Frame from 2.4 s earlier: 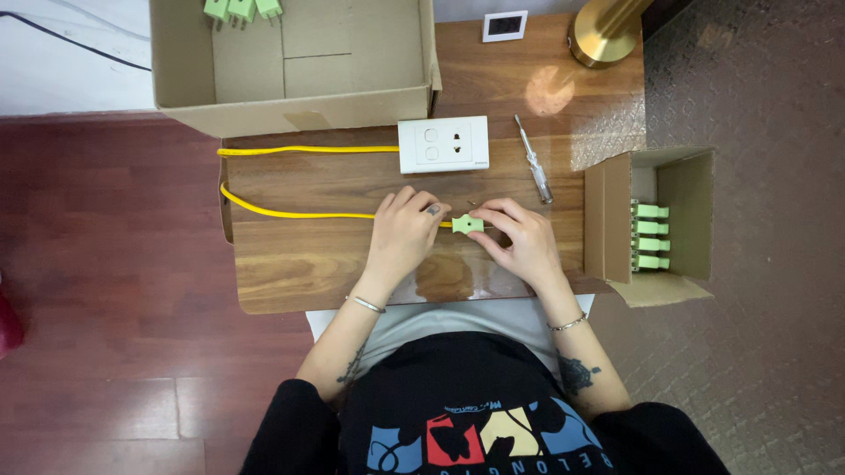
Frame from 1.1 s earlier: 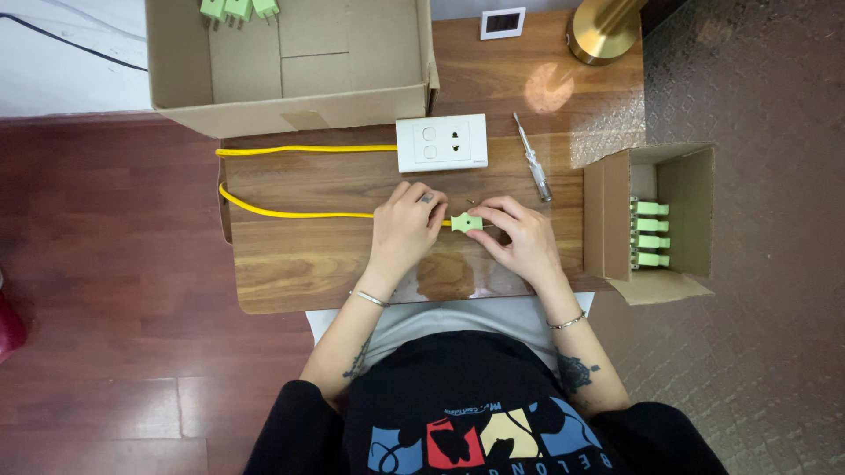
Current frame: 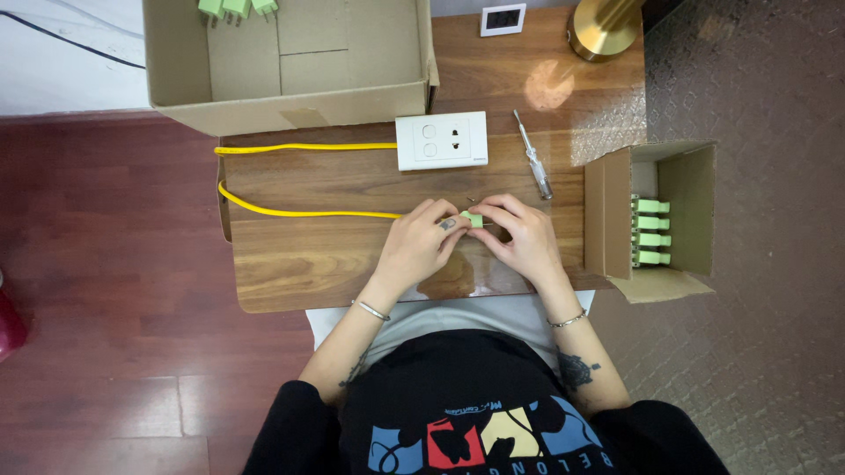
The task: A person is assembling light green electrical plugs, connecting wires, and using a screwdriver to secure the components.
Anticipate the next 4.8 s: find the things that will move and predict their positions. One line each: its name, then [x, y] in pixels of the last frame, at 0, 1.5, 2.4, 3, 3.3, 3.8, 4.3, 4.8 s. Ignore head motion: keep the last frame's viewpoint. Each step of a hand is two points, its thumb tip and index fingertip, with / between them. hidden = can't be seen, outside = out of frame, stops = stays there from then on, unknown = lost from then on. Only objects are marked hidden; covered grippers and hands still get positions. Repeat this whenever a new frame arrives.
light green plug: [471, 220] [473, 224] [468, 191] stops
clear-handled screwdriver: [533, 156] [533, 156] [533, 156] [533, 156] [533, 156] [533, 156] [532, 155] [537, 180]
left hand: [462, 233]/[462, 230] [460, 234]/[464, 228] [461, 204]/[464, 193] [464, 206]/[463, 193] [472, 210]/[469, 195] [471, 214]/[471, 199] [468, 210]/[466, 197] [466, 208]/[466, 195]
right hand: [471, 229]/[473, 212] [473, 234]/[473, 213] [481, 208]/[479, 202] [481, 203]/[483, 204] [484, 205]/[487, 206] [474, 203]/[487, 200] [529, 186]/[546, 172] [542, 195]/[555, 193]

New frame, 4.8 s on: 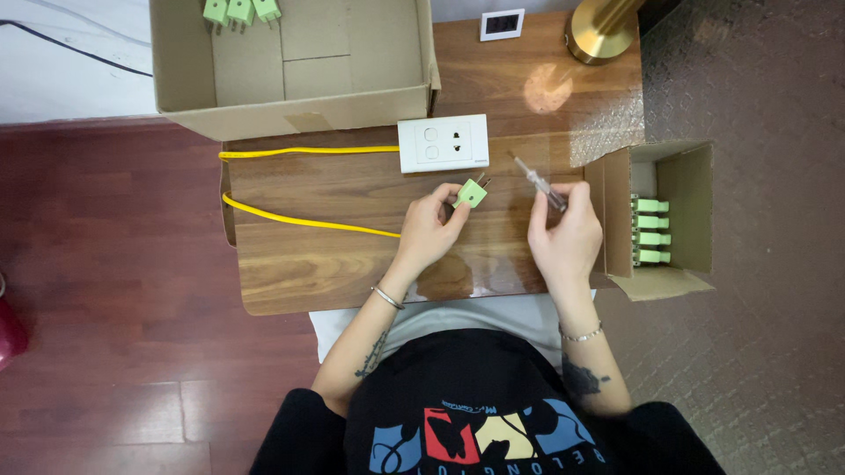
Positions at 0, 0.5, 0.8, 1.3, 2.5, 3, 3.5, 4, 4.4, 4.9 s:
clear-handled screwdriver: [536, 181] [512, 224] [511, 223] [507, 220] stops
right hand: [541, 196]/[554, 193] [522, 234]/[526, 229] [523, 231]/[526, 226] [515, 228]/[521, 220] [516, 231]/[522, 205] [506, 228]/[515, 210] [512, 223]/[519, 204] [509, 232]/[512, 226] [508, 221]/[520, 225] [516, 229]/[521, 218]

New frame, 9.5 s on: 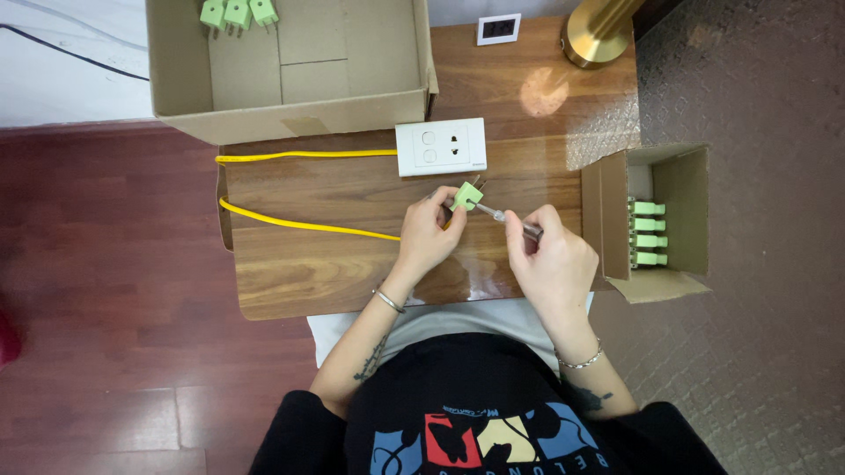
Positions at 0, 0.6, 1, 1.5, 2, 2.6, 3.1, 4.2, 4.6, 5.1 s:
light green plug: [467, 197] [468, 197] [469, 197] [468, 198] [468, 196] [469, 196] [470, 197] [490, 146] [473, 134] [459, 138]
yellow cable: [283, 223] [283, 222] [282, 223] [283, 223] [283, 223] [283, 222] [283, 223] [291, 186] [287, 171] [286, 172]
clear-handled screwdriver: [506, 219] [503, 226] [501, 221] [501, 220] [540, 209] [530, 167] stops
left hand: [461, 213]/[462, 200] [463, 214]/[464, 201] [462, 214]/[463, 200] [463, 214]/[464, 200] [462, 212]/[462, 200] [463, 213]/[463, 199] [462, 212]/[463, 199] [450, 196]/[450, 193] [442, 166]/[423, 134] [445, 164]/[425, 133]
right hand: [509, 220]/[528, 234] [504, 239]/[511, 231] [497, 233]/[513, 228] [499, 224]/[516, 227] [546, 211]/[550, 207] [530, 186]/[543, 186] [506, 199]/[504, 193] [481, 151]/[488, 138] [456, 139]/[466, 125] [446, 147]/[459, 129]

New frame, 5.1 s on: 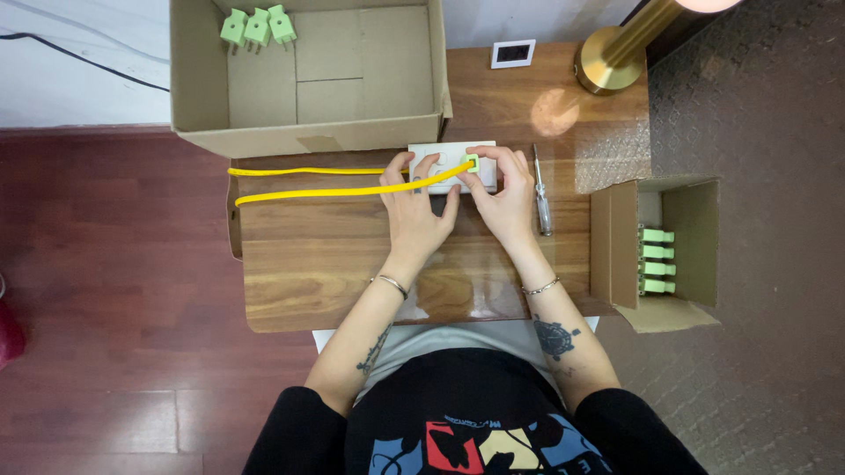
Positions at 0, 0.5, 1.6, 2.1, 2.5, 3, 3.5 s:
left hand: [456, 188]/[438, 157] [456, 189]/[442, 159] [450, 189]/[438, 164] [431, 174]/[413, 145] [439, 175]/[407, 143] [437, 177]/[420, 145] [465, 192]/[440, 160]

